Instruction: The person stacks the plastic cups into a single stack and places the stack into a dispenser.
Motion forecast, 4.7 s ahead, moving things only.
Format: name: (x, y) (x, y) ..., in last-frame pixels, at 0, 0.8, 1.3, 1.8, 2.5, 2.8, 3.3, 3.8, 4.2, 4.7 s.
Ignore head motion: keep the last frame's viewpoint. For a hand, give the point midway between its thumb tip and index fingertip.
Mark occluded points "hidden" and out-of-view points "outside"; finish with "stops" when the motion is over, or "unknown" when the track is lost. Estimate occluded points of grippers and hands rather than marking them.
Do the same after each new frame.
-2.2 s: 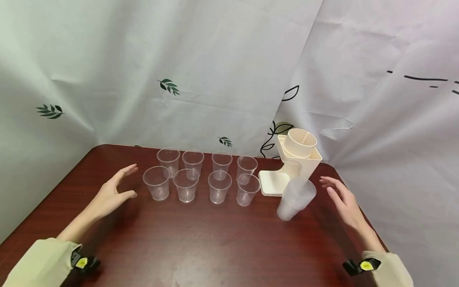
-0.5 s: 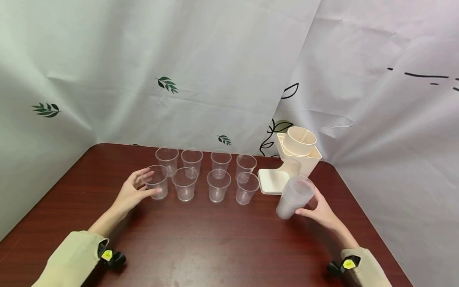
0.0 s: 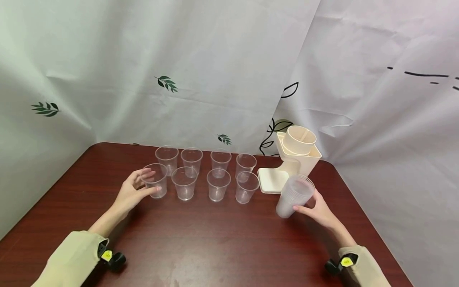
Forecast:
clear plastic cup: (156, 180) (155, 174) (156, 169) (163, 164) (178, 159) (186, 158) (202, 157) (215, 157) (226, 159) (240, 160)
left hand: (148, 179) (149, 171) (151, 165) (158, 159) (173, 156) (181, 155) (198, 153) (211, 152) (223, 155) (238, 156)

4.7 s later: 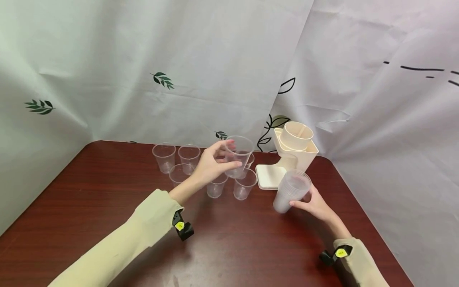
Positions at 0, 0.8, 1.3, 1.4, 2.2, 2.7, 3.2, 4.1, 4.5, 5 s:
clear plastic cup: (237, 156) (258, 157) (267, 159) (270, 159) (287, 161) (299, 163) (305, 167) (300, 175) (298, 181) (298, 183)
left hand: (235, 152) (254, 152) (265, 156) (267, 156) (285, 153) (297, 156) (303, 159) (298, 168) (297, 172) (295, 176)

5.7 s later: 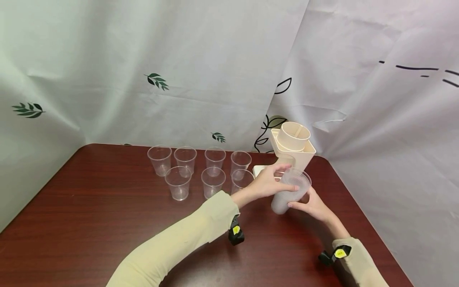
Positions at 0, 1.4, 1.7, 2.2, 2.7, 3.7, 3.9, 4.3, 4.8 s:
left hand: (293, 177) (287, 174) (278, 170) (251, 155) (224, 146) (168, 143) (161, 144) (145, 146) (145, 150)

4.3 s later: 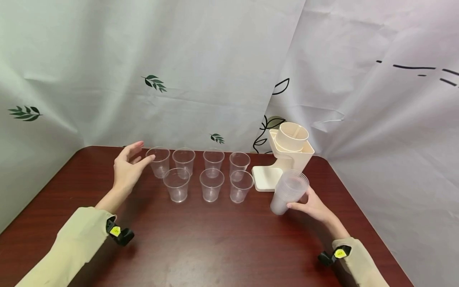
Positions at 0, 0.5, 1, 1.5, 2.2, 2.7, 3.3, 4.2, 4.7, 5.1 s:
clear plastic cup: (159, 162) (159, 162) (159, 162) (159, 162) (159, 162) (155, 160) (152, 156) (161, 142) (177, 141) (190, 141)
left hand: (143, 148) (144, 152) (148, 155) (152, 157) (153, 158) (147, 156) (146, 151) (154, 136) (172, 134) (189, 137)

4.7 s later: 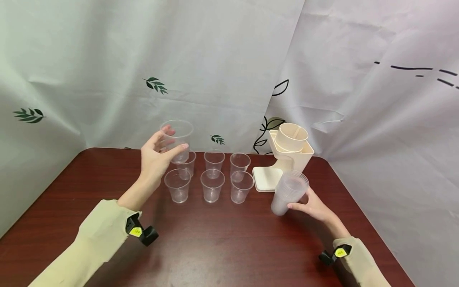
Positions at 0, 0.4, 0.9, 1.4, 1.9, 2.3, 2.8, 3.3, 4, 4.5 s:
clear plastic cup: (178, 141) (191, 141) (208, 143) (228, 152) (246, 157) (257, 158) (269, 160) (281, 158) (292, 161) (297, 165)
left hand: (173, 135) (189, 138) (204, 138) (225, 147) (242, 152) (254, 153) (267, 153) (277, 151) (288, 152) (293, 158)

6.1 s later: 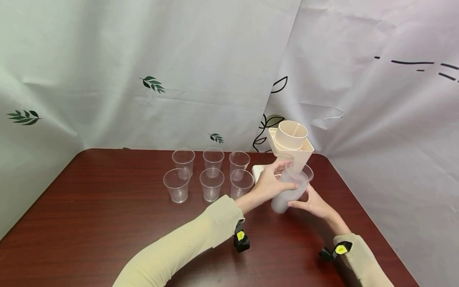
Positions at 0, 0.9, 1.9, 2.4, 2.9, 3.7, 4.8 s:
left hand: (294, 174) (293, 176) (286, 174) (265, 166) (232, 154) (179, 159) (166, 182)

